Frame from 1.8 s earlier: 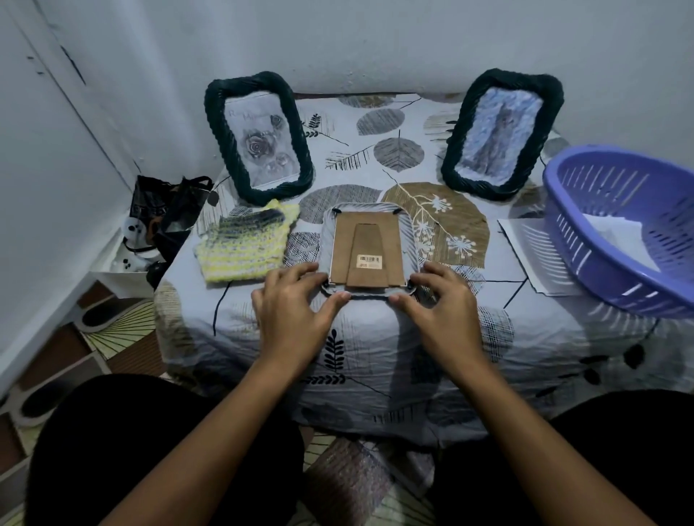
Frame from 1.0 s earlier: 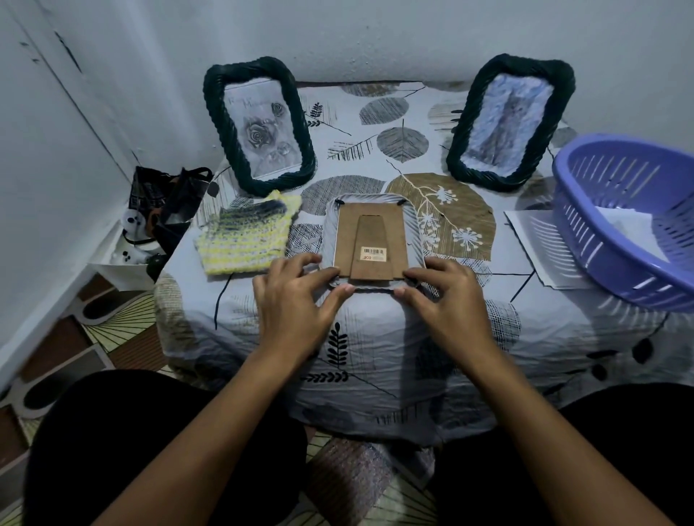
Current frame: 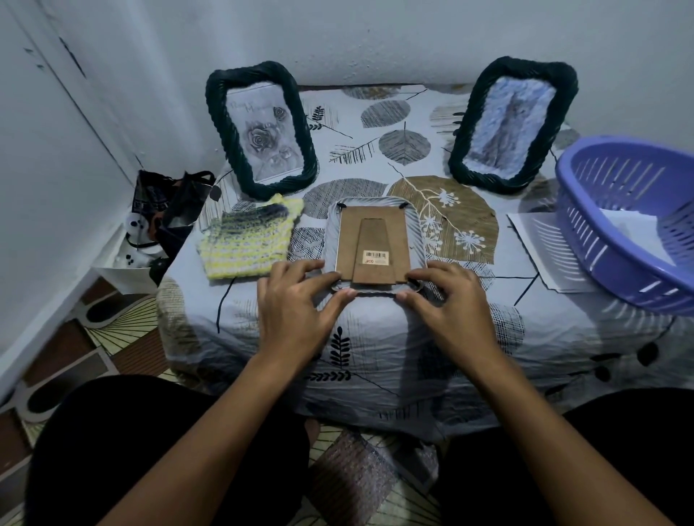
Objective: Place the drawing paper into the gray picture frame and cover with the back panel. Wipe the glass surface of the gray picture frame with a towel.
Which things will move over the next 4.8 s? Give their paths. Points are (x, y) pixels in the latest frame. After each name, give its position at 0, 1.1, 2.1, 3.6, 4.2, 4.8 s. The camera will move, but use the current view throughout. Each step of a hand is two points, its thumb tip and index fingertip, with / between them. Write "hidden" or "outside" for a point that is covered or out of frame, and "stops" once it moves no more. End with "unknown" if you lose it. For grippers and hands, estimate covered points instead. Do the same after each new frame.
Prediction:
gray picture frame: (374, 246) (374, 246) (376, 246) (400, 201) (397, 228) (392, 235)
left hand: (354, 287)/(340, 276) (353, 287)/(338, 265) (355, 235)/(336, 218) (365, 165)/(367, 169) (352, 224)/(354, 226) (385, 273)/(359, 200)
right hand: (399, 291)/(409, 268) (391, 291)/(405, 252) (433, 243)/(423, 234) (414, 153)/(428, 151) (436, 220)/(436, 200) (428, 223)/(431, 210)

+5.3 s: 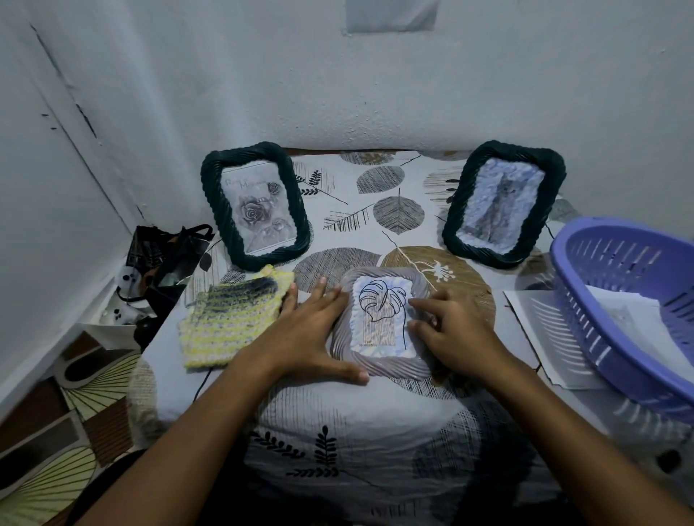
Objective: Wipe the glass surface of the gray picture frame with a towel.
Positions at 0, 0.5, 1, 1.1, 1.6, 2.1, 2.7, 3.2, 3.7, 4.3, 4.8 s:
yellow and gray knitted towel: (232, 318) (232, 318) (232, 318) (232, 318) (232, 318) (232, 318) (232, 318) (232, 318) (232, 318) (237, 317) (252, 300)
left hand: (369, 378)/(349, 284) (374, 379)/(348, 282) (371, 378)/(346, 284) (369, 379)/(346, 285) (370, 379)/(348, 284) (374, 384)/(348, 285) (368, 384)/(346, 287) (367, 375)/(346, 283) (365, 372)/(346, 282) (224, 304)/(199, 292) (218, 286)/(224, 305)
right hand: (410, 316)/(408, 297) (421, 312)/(424, 318) (420, 314)/(419, 311) (418, 315)/(418, 311) (419, 313)/(420, 314) (417, 313)/(419, 318) (391, 358)/(409, 288) (392, 374)/(408, 287) (392, 374)/(408, 286) (278, 313)/(280, 305) (248, 282)/(242, 282)

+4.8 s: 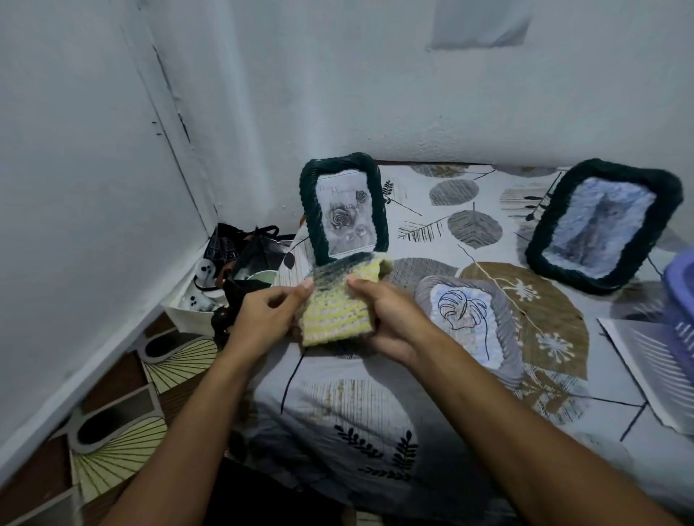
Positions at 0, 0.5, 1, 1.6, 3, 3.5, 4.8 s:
yellow and gray knitted towel: (340, 300) (555, 260) (463, 277) (467, 290) (459, 298) (460, 310) (496, 300)
left hand: (316, 283)/(316, 302) (457, 349)/(426, 289) (449, 377)/(422, 293) (447, 384)/(429, 292) (446, 382)/(425, 297) stops
right hand: (342, 283)/(334, 282) (544, 255)/(538, 255) (452, 268)/(448, 280) (426, 298)/(430, 281) (432, 302)/(437, 272) (429, 325)/(432, 290) (476, 298)/(468, 278)

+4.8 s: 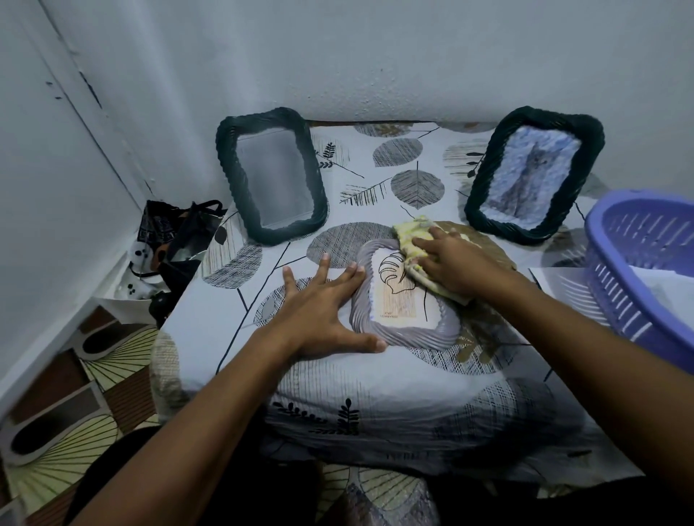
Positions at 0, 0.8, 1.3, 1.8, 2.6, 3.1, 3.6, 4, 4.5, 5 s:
yellow and gray knitted towel: (436, 259) (441, 273) (405, 262) (433, 265) (434, 265) (398, 277) (400, 299) (400, 307) (406, 313) (405, 314)
left hand: (386, 344)/(364, 261) (386, 344)/(364, 261) (386, 345)/(365, 262) (386, 343)/(364, 262) (387, 343)/(364, 261) (386, 343)/(364, 261) (388, 345)/(375, 275) (387, 347)/(371, 273) (371, 372)/(363, 268) (364, 373)/(359, 270)
right hand: (417, 259)/(410, 239) (414, 274)/(420, 254) (373, 264)/(374, 245) (408, 261)/(413, 246) (406, 261)/(419, 254) (379, 285)/(374, 267) (383, 311)/(372, 292) (387, 316)/(370, 304) (392, 318)/(378, 312) (392, 321)/(378, 312)

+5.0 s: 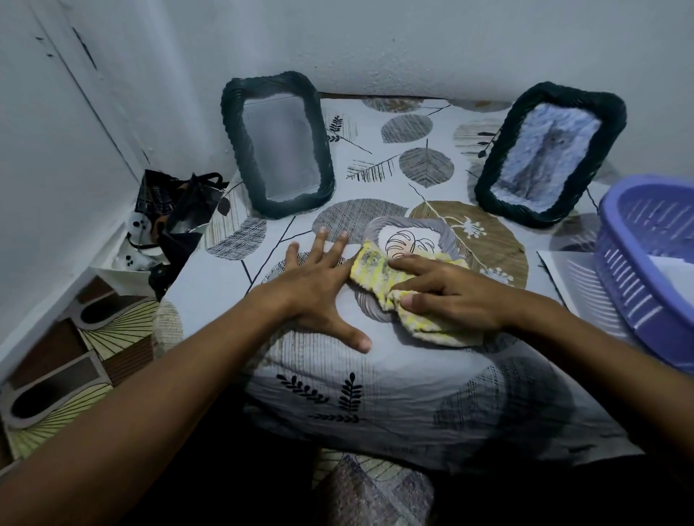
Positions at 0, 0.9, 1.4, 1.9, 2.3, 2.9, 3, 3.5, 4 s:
yellow and gray knitted towel: (412, 292) (408, 276) (411, 292) (435, 300) (451, 305) (459, 305) (459, 305) (456, 265) (454, 272)
left hand: (369, 347)/(366, 246) (370, 348)/(369, 244) (371, 347)/(366, 245) (372, 346)/(369, 242) (371, 346)/(368, 242) (376, 338)/(370, 242) (382, 323)/(370, 240) (384, 318)/(371, 241) (385, 317)/(371, 241)
right hand: (399, 298)/(384, 288) (388, 278)/(376, 267) (397, 295)/(382, 285) (412, 299)/(399, 294) (433, 301)/(428, 303) (445, 304)/(435, 298) (446, 304)/(434, 298) (443, 261)/(434, 250) (443, 273)/(435, 261)

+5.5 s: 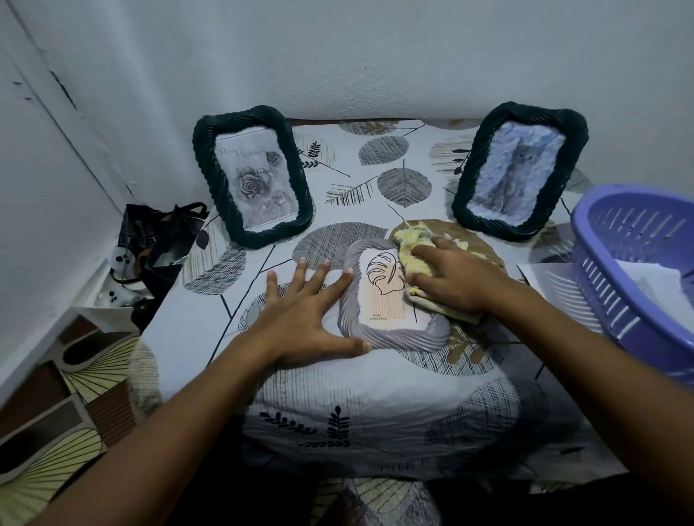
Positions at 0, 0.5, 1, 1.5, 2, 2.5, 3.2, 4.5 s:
yellow and gray knitted towel: (437, 270) (398, 261) (395, 303) (395, 314) (431, 323) (441, 286) (443, 307) (390, 291)
left hand: (368, 346)/(351, 263) (369, 344)/(352, 264) (370, 345)/(354, 266) (357, 373)/(350, 275) (356, 375)/(350, 267) (364, 357)/(350, 265) (368, 339)/(350, 264) (366, 343)/(349, 265)
right hand: (407, 274)/(413, 249) (366, 266)/(361, 245) (374, 319)/(358, 297) (377, 329)/(358, 310) (420, 343)/(401, 316) (423, 307)/(411, 268) (422, 317)/(414, 299) (368, 307)/(361, 282)

